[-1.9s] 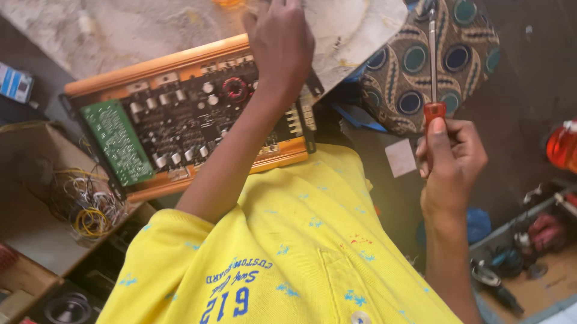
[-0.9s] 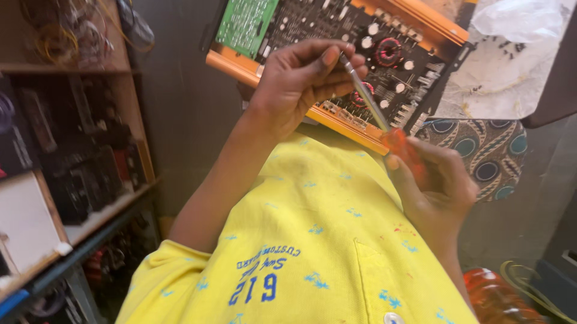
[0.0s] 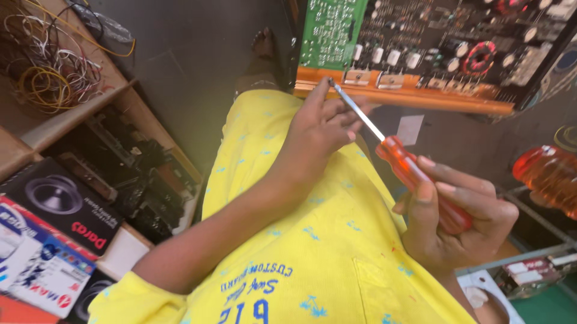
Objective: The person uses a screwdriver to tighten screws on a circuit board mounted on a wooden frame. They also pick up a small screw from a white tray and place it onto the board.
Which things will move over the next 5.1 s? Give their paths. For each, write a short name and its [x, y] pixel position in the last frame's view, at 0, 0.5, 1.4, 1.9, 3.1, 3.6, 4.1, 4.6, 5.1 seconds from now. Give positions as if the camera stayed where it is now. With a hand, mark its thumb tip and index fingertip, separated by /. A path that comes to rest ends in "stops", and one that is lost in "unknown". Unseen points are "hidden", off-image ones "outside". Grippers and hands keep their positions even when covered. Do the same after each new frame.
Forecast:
red-handled screwdriver: [393, 151] [366, 137] [370, 92] [375, 101] [376, 101] [375, 98] [367, 101] [369, 105] [400, 89]
left hand: [347, 132]/[324, 76] [347, 131]/[316, 76] [302, 71]/[280, 37] [327, 75]/[296, 18] [336, 50]/[295, 9] [341, 53]/[300, 4] [340, 58]/[301, 12] [339, 68]/[293, 26] [361, 81]/[322, 57]
right hand: [424, 188]/[462, 186] [390, 171]/[419, 175] [367, 95]/[432, 82] [383, 107]/[422, 98] [359, 87]/[430, 113] [395, 111]/[441, 116] [376, 104]/[433, 131] [376, 102]/[433, 117] [408, 105]/[413, 83]

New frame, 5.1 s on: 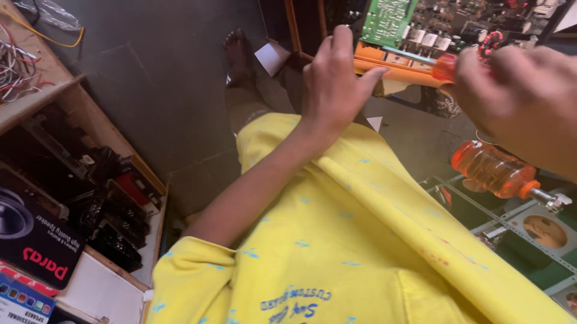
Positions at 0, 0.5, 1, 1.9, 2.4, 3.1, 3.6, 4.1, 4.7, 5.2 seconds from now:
red-handled screwdriver: [444, 67] [451, 68] [452, 71] [454, 60] [451, 68] [448, 61] [450, 65] [459, 64] [457, 60] [458, 54]
left hand: [385, 66]/[350, 41] [391, 65]/[356, 45] [391, 69]/[358, 44] [387, 67]/[350, 43] [384, 69]/[352, 44] [375, 65]/[341, 34] [394, 68]/[346, 31] [397, 55]/[353, 20] [401, 51]/[353, 20] [403, 49]/[355, 19]
right hand: [452, 82]/[460, 60] [465, 93]/[478, 66] [465, 96]/[480, 70] [476, 71]/[500, 65] [458, 88]/[490, 64] [450, 80]/[485, 59] [454, 68]/[480, 80] [466, 55]/[476, 59] [466, 58]/[478, 57] [497, 68]/[489, 44]

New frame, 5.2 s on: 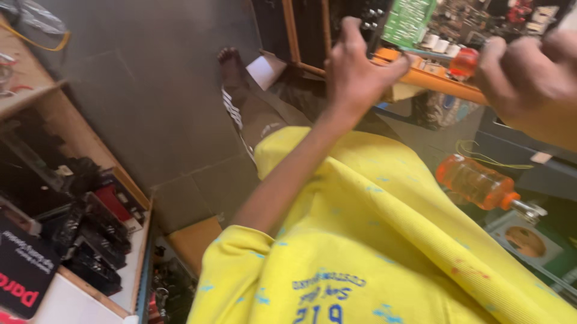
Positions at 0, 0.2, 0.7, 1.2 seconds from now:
red-handled screwdriver: [463, 62] [468, 60] [449, 55] [464, 60]
right hand: [502, 75]/[495, 52] [469, 82]/[493, 67] [501, 71]/[492, 49] [476, 71]/[502, 62]

